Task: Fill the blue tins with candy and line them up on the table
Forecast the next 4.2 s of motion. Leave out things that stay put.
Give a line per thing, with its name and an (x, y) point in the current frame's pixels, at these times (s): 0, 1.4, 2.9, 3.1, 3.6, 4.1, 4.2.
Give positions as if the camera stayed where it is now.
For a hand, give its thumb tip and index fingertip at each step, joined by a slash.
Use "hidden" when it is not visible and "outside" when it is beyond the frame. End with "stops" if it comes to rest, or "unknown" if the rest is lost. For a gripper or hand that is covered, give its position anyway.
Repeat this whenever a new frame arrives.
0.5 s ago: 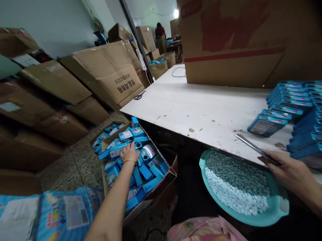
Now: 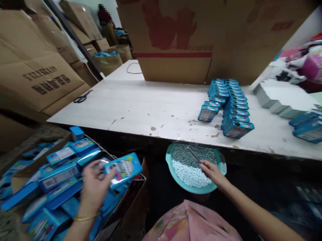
metal scoop: (195, 156) (193, 158) (188, 161) (188, 158) (195, 157) (206, 157) (194, 163)
blue candy tin: hidden (186, 163) (175, 156) (172, 155) (184, 160) (181, 158) (176, 155)
right hand: (199, 165)/(196, 164) (195, 163)/(194, 161) (192, 165)/(189, 162) (197, 163)/(194, 159) (206, 161)/(204, 162) (216, 160)/(212, 159) (201, 165)/(198, 165)

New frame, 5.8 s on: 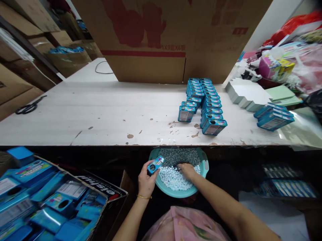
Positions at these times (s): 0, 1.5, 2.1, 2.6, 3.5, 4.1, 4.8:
metal scoop: (175, 167) (189, 158) (185, 167) (167, 166) (189, 121) (180, 166) (186, 169)
blue candy tin: (155, 165) (173, 165) (175, 166) (173, 163) (186, 120) stops
left hand: (158, 169)/(153, 162) (175, 170)/(170, 161) (175, 171)/(173, 162) (176, 169)/(170, 157) (90, 180)/(84, 174) (56, 186)/(51, 180) (119, 185)/(118, 176)
right hand: (182, 169)/(179, 168) (201, 161)/(198, 158) (197, 166)/(194, 165) (182, 167)/(175, 157) (194, 128)/(192, 122) (188, 172)/(186, 169) (194, 171)/(190, 168)

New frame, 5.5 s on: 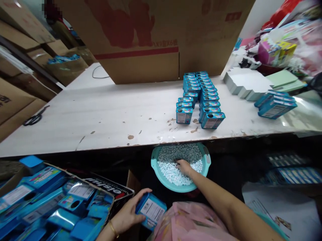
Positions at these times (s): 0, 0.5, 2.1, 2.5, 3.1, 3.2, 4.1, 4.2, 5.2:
metal scoop: (176, 163) (183, 155) (192, 152) (175, 163) (178, 159) (178, 159) (191, 161) (185, 162) (174, 161)
blue candy tin: (151, 211) (161, 169) (169, 164) (158, 163) (165, 164) (165, 164) (163, 164) (162, 163) (167, 164)
left hand: (145, 219)/(150, 191) (160, 176)/(154, 164) (167, 170)/(164, 161) (159, 169)/(154, 162) (166, 168)/(162, 160) (167, 168)/(163, 160) (163, 169)/(158, 162) (162, 169)/(157, 161) (167, 169)/(164, 161)
right hand: (176, 167)/(174, 165) (194, 160)/(187, 155) (203, 154)/(198, 152) (179, 168)/(176, 165) (192, 161)/(186, 156) (190, 160)/(186, 157) (199, 160)/(195, 160) (191, 164)/(187, 163) (186, 162)/(184, 161)

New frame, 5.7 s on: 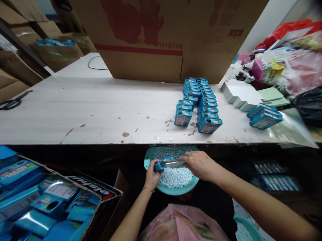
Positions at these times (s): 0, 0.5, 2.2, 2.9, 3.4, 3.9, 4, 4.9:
metal scoop: (174, 163) (169, 167) (166, 137) (169, 151) (168, 164) (184, 164) (184, 164) (177, 156)
blue candy tin: (163, 165) (150, 161) (173, 139) (185, 122) stops
blue candy tin: hidden hidden hidden hidden hidden (143, 210) (153, 210) (157, 167)
left hand: (161, 169)/(159, 161) (152, 166)/(146, 160) unknown
right hand: (187, 164)/(183, 162) (173, 171)/(170, 168) (180, 139)/(175, 130) (182, 157)/(176, 150) (180, 167)/(176, 163) (193, 167)/(190, 165) (193, 165)/(190, 163) (187, 161)/(181, 156)

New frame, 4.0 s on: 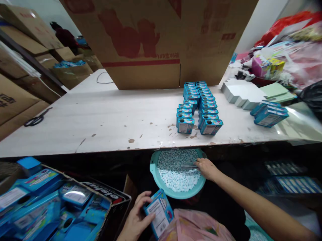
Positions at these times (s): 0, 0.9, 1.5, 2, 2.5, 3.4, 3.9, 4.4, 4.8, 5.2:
metal scoop: (189, 167) (181, 160) (177, 165) (174, 169) (178, 162) (189, 162) (174, 169) (177, 167) (182, 164) (176, 172)
blue candy tin: (159, 214) (161, 171) (172, 168) (155, 169) (160, 167) (156, 169) (155, 172) (171, 169) (167, 169) (156, 169)
left hand: (155, 214)/(154, 205) (163, 175)/(160, 167) (170, 174)/(171, 165) (155, 172)/(150, 166) (161, 171)/(158, 164) (157, 170)/(152, 164) (155, 175)/(151, 168) (169, 175)/(169, 165) (167, 174)/(166, 165) (157, 174)/(152, 167)
right hand: (198, 167)/(195, 166) (190, 164)/(185, 159) (187, 167)/(185, 167) (179, 172)/(177, 171) (188, 166)/(183, 161) (195, 163)/(192, 163) (182, 173)/(178, 168) (189, 168)/(186, 166) (194, 164)/(190, 165) (180, 175)/(177, 173)

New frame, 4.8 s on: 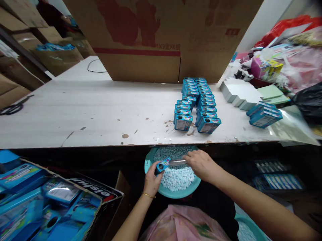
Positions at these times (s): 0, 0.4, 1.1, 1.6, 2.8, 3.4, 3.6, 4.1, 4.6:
metal scoop: (178, 161) (171, 169) (171, 165) (172, 164) (226, 128) (195, 123) (191, 120) (201, 123) (210, 123)
blue candy tin: (183, 123) (183, 123) (183, 123) (183, 123) hidden (191, 116) stops
blue candy tin: (162, 166) (151, 165) (164, 167) (166, 168) hidden (189, 126) (186, 126) (190, 133) (196, 136)
left hand: (162, 171)/(161, 162) (152, 171)/(147, 163) (161, 173)/(162, 162) (165, 172)/(162, 161) unknown
right hand: (191, 162)/(187, 163) (175, 172)/(172, 169) (182, 166)/(180, 165) (180, 169)/(174, 156) (227, 135)/(226, 133) (196, 131)/(195, 127) (194, 127)/(191, 124) (201, 131)/(198, 128) (205, 130)/(203, 128)

